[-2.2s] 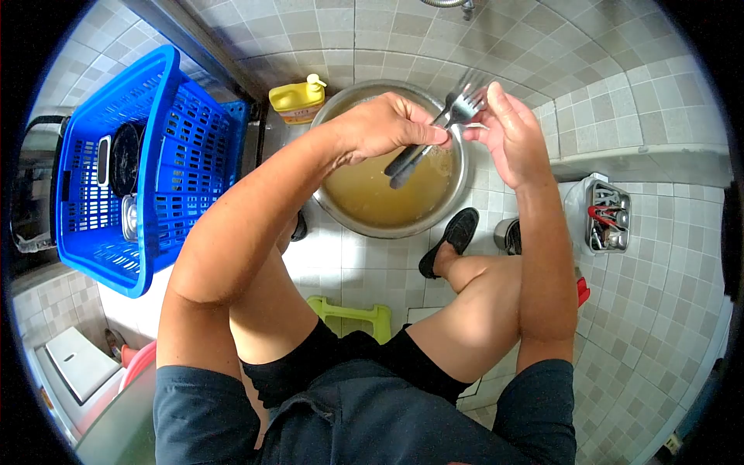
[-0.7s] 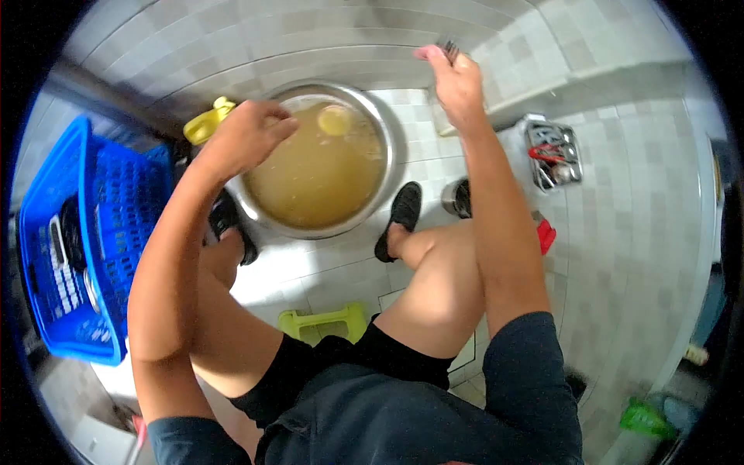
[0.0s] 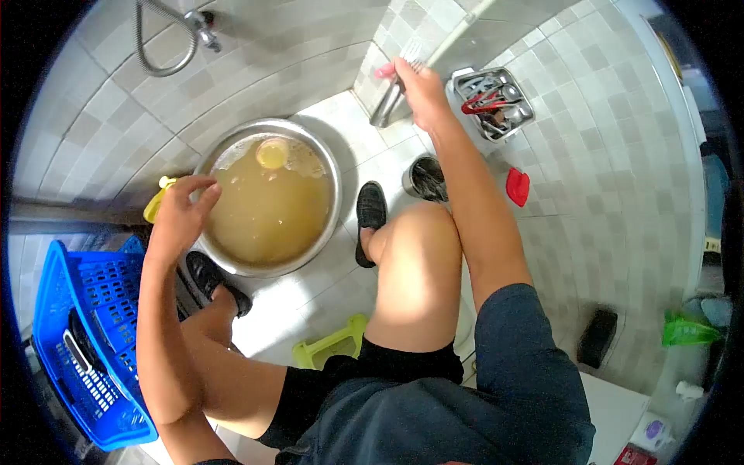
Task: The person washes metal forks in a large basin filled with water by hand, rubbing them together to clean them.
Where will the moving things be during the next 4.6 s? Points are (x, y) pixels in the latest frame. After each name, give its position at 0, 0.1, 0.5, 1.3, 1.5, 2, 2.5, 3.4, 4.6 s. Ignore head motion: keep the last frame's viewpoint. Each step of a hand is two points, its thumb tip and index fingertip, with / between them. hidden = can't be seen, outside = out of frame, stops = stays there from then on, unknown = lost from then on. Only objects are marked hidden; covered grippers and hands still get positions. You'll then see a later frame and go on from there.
bunch of metal forks: (396, 88) (415, 104) (450, 165) (433, 186) (434, 184) hidden hidden hidden hidden
left hand: (214, 188)/(209, 184) (214, 190)/(210, 185) (224, 191)/(219, 186) (228, 206)/(224, 203) (235, 218)/(231, 218) (261, 232)/(258, 232) (258, 226)/(245, 226) (278, 233)/(277, 236) (272, 209)/(281, 217)
right hand: (399, 63)/(385, 73) (416, 88)/(404, 96) (458, 149)/(452, 151) (429, 193)/(436, 185) (438, 195)/(445, 190) (327, 175)/(332, 176) (287, 199)/(296, 193) (287, 205)/(288, 199) (275, 196)/(278, 194)

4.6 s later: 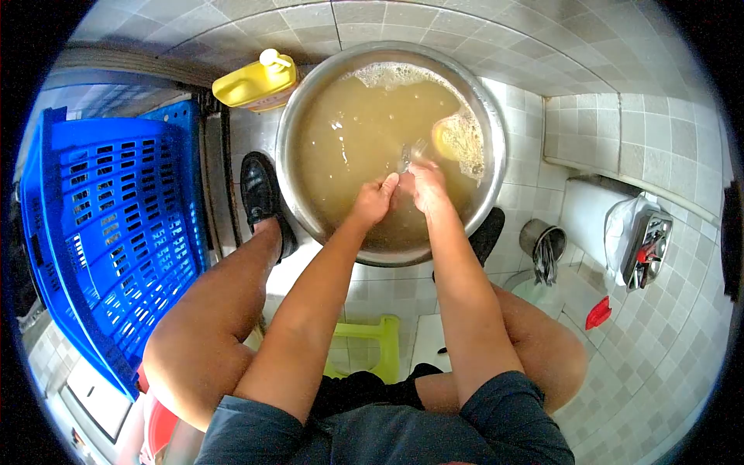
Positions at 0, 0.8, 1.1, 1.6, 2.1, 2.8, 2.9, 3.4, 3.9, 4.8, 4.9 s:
bunch of metal forks: (402, 172) (396, 193) (394, 197) (379, 186) (381, 181) (381, 183) (383, 183) (389, 183) (379, 179) (383, 189) (382, 190)
left hand: (398, 179)/(400, 190) (389, 189)/(396, 205) (392, 191)/(398, 208) (381, 177)/(388, 189) (386, 179)/(395, 186) (381, 186)/(391, 202) (381, 189)/(390, 206) (386, 195)/(394, 197) (375, 180)/(385, 188) (372, 154)/(376, 153) (374, 156)/(377, 162)
right hand: (409, 161)/(411, 158) (401, 153)/(404, 158) (400, 155)/(401, 160) (382, 158)/(380, 162) (388, 148)/(387, 150) (387, 148)/(381, 152) (389, 147)/(384, 150) (389, 142)/(391, 149) (376, 161)/(375, 165) (374, 160)/(370, 166) (372, 162)/(368, 174)

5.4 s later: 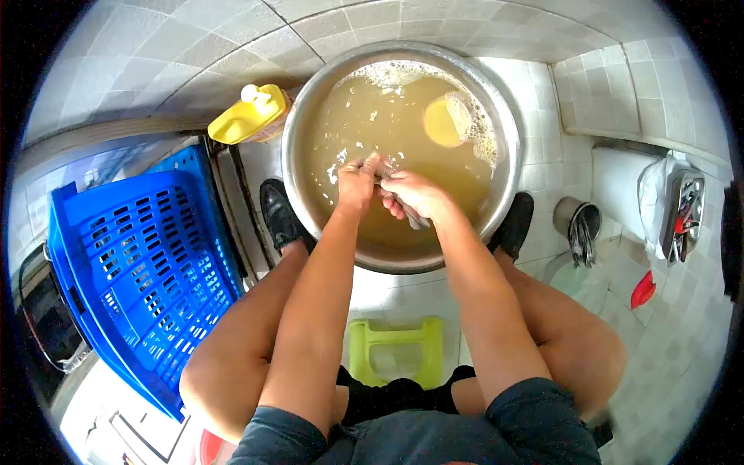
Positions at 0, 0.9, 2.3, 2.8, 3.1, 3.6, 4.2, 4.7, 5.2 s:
bunch of metal forks: (396, 196) (376, 163) (399, 197) (384, 177) (393, 193) (397, 176) (405, 176) (399, 195) (400, 213)
left hand: (378, 155)/(381, 163) (362, 142)/(380, 143) (390, 167)/(396, 171) (356, 138)/(362, 159) (365, 155)/(368, 158) (370, 143)/(367, 157) (386, 161)/(381, 169) (382, 173)/(396, 167) (385, 190)/(395, 192)
right hand: (382, 182)/(383, 194) (380, 177)/(378, 188) (383, 192)/(385, 198) (387, 181)/(387, 192) (395, 185)/(389, 196) (407, 181)/(403, 192) (408, 189)/(405, 176) (410, 217)/(412, 202) (412, 240)/(405, 238)

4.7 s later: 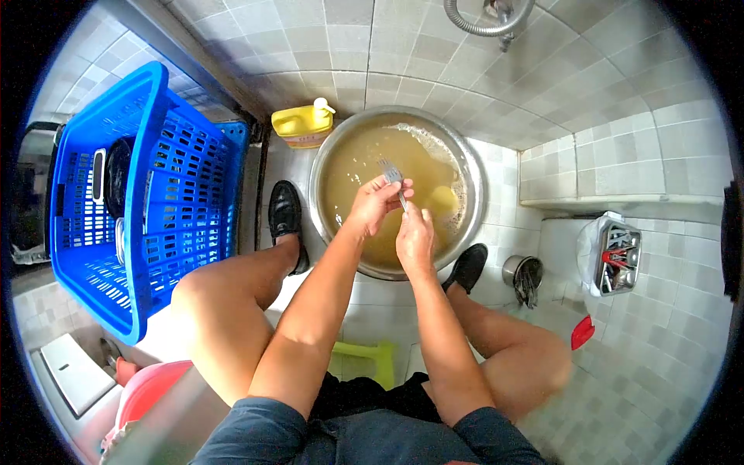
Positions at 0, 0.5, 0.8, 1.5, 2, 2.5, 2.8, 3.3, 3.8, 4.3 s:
bunch of metal forks: (402, 199) (403, 207) (399, 210) (397, 213) (393, 225) (382, 216) (355, 183) (371, 194) (390, 183) (409, 206)
left hand: (396, 181)/(405, 181) (400, 187)/(403, 192) (384, 174)/(397, 176) (381, 172)/(400, 184) (387, 186)/(397, 191) (372, 179)/(386, 184) (334, 156)/(346, 156) (370, 179)/(379, 180) (399, 174)/(408, 176) (422, 195)/(432, 197)
right hand: (406, 215)/(409, 206) (406, 228)/(400, 229) (406, 231)/(398, 225) (403, 227)/(392, 231) (396, 217)/(385, 224) (381, 227)/(376, 234) (394, 237)/(390, 240) (421, 201)/(402, 200) (421, 196)/(429, 182) (438, 180)/(446, 163)

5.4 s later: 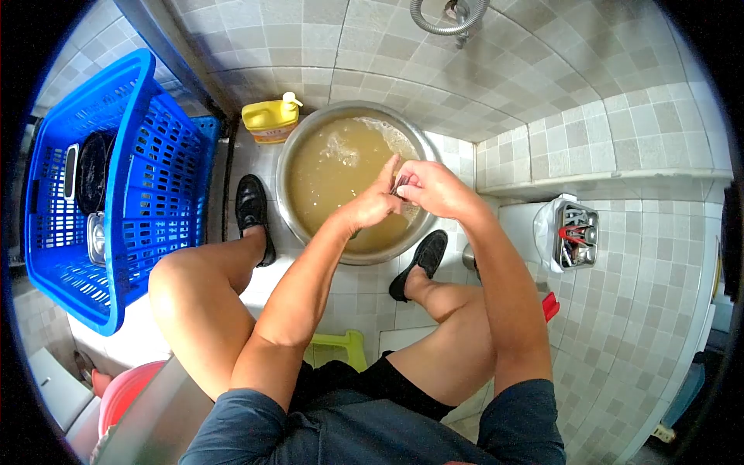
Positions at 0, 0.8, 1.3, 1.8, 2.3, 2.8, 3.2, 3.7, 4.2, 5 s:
bunch of metal forks: (398, 186) (415, 168) (400, 164) (415, 181) (423, 176) (422, 179) (442, 164) (474, 145) (490, 139) (495, 151)
left hand: (395, 207)/(396, 154) (405, 180)/(408, 189) (394, 169)/(403, 184) (412, 183)/(423, 196) (411, 193)/(418, 205) (404, 197)/(412, 208) (377, 181)/(380, 185) (356, 183)/(359, 187) (357, 186)/(360, 187) (355, 192)/(355, 195)
right hand: (404, 189)/(400, 185) (446, 147)/(448, 149) (443, 154)/(445, 148) (440, 148)/(429, 152) (441, 145)/(435, 147) (433, 151)/(424, 160) (451, 140)/(453, 142) (489, 125)/(480, 128) (500, 125)/(494, 122) (511, 131)/(499, 134)

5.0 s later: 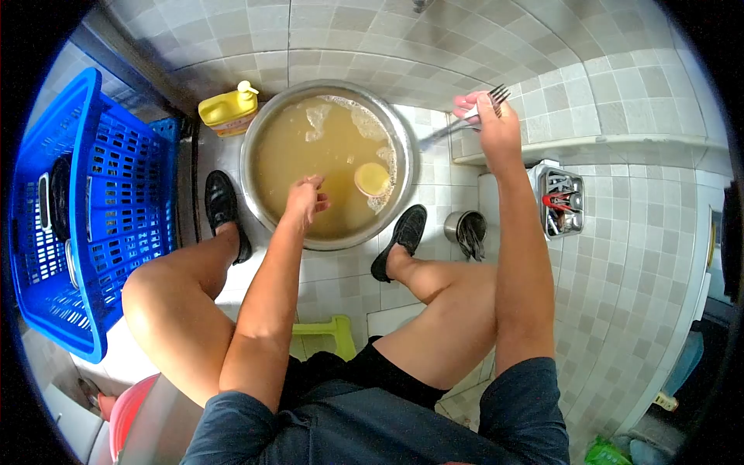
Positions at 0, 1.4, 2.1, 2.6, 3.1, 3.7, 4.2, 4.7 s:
bunch of metal forks: (466, 119) (406, 162) (342, 160) (388, 170) (398, 187) (486, 161) (499, 236) (475, 241)
left hand: (322, 176)/(322, 179) (409, 186)/(394, 192) (351, 155)/(352, 164) (401, 183)/(398, 193) (402, 205)/(395, 210) (369, 194)/(367, 191) (362, 203)/(359, 204) (352, 203)/(350, 206)
right hand: (482, 96)/(469, 100) (408, 136)/(391, 149) (435, 123)/(421, 128) (400, 149)/(400, 157) (404, 155)/(401, 162) (509, 145)/(513, 151) (512, 238)/(508, 243) (488, 248)/(488, 253)

